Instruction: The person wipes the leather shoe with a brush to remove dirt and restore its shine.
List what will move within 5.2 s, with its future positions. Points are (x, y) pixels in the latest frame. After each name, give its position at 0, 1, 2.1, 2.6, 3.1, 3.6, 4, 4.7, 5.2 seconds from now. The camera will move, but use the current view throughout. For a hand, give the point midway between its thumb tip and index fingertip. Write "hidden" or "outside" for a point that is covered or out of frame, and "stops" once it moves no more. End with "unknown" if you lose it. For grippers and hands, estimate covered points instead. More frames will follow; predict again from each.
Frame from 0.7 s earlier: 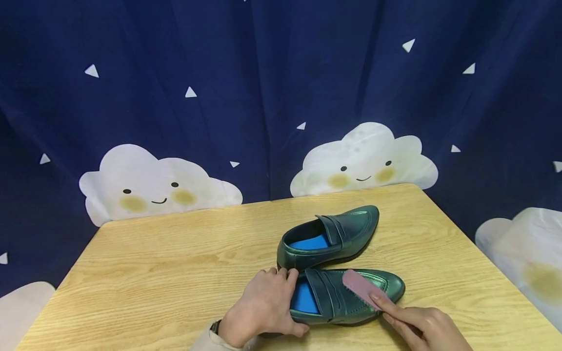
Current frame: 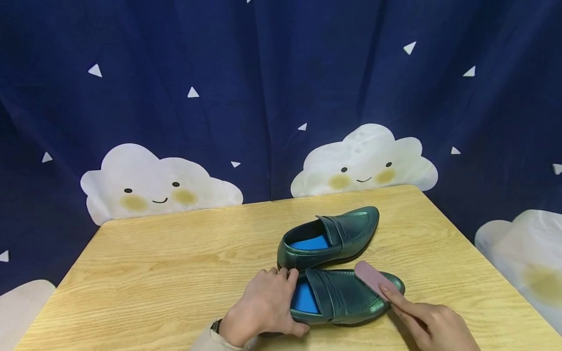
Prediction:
pink shoe brush: (378, 284) (361, 303) (399, 272) (372, 289) (385, 279) (391, 277) (395, 275) (397, 275) (387, 280)
right hand: (392, 301) (379, 317) (409, 291) (386, 307) (397, 300) (403, 296) (408, 296) (408, 294) (397, 301)

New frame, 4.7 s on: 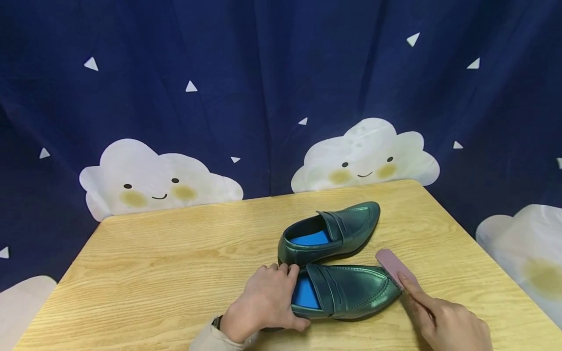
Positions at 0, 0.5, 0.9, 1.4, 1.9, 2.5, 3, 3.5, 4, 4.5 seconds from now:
pink shoe brush: (398, 271) (387, 276) (396, 272) (384, 275) (360, 272) (334, 280) (341, 280) (348, 278) (336, 292) (348, 281)
right hand: (409, 289) (398, 297) (405, 291) (394, 291) (371, 289) (345, 294) (355, 297) (361, 295) (350, 308) (361, 300)

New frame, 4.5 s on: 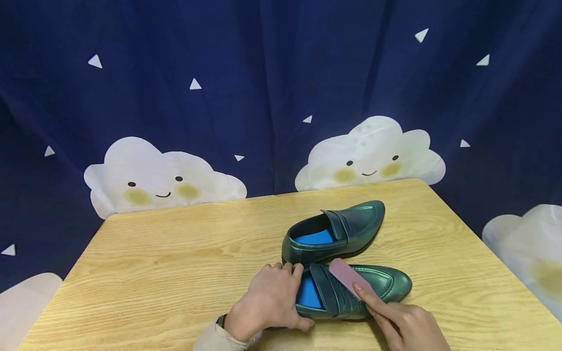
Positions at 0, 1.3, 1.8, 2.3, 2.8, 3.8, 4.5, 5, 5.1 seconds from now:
pink shoe brush: (353, 282) (353, 282) (346, 288) (378, 269) (404, 263) (337, 305) (352, 285) (352, 285) (346, 291)
right hand: (365, 301) (363, 303) (360, 309) (390, 288) (414, 278) (355, 318) (362, 308) (362, 307) (359, 313)

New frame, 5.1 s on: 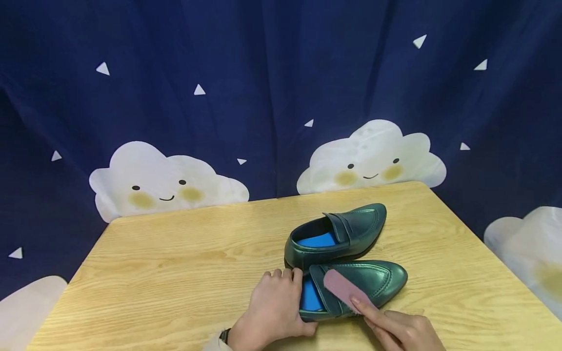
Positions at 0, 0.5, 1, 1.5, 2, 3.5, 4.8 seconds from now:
pink shoe brush: (349, 292) (352, 293) (355, 293) (360, 293) (347, 273) (318, 330) (343, 331)
shiny green leather loafer: (339, 292) (338, 291) (339, 292) (359, 297) (361, 319) (363, 313) (362, 312)
left hand: (309, 297) (306, 303) (301, 318) (317, 310) (316, 311) (306, 306) (309, 306)
right hand: (361, 314) (365, 314) (369, 312) (378, 309) (365, 289) (329, 339) (361, 332)

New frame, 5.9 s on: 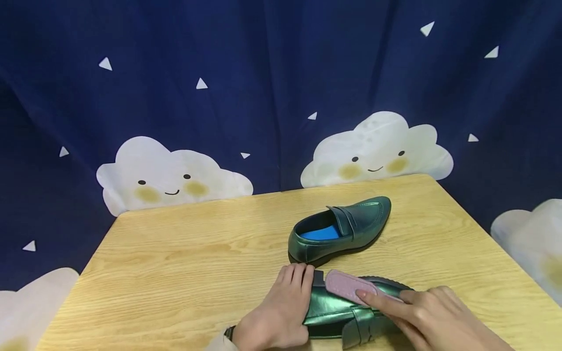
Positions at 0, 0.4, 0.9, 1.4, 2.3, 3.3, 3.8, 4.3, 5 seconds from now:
pink shoe brush: (357, 291) (350, 322) (358, 310) (361, 335) (369, 327) (392, 312) (400, 311) (411, 306) (422, 316)
left hand: (313, 293) (311, 292) (311, 294) (311, 294) (311, 294) (309, 289) (310, 288) (311, 279) (313, 277)
right hand: (373, 320) (368, 334) (377, 326) (380, 342) (388, 340) (412, 331) (421, 326) (434, 325) (444, 327)

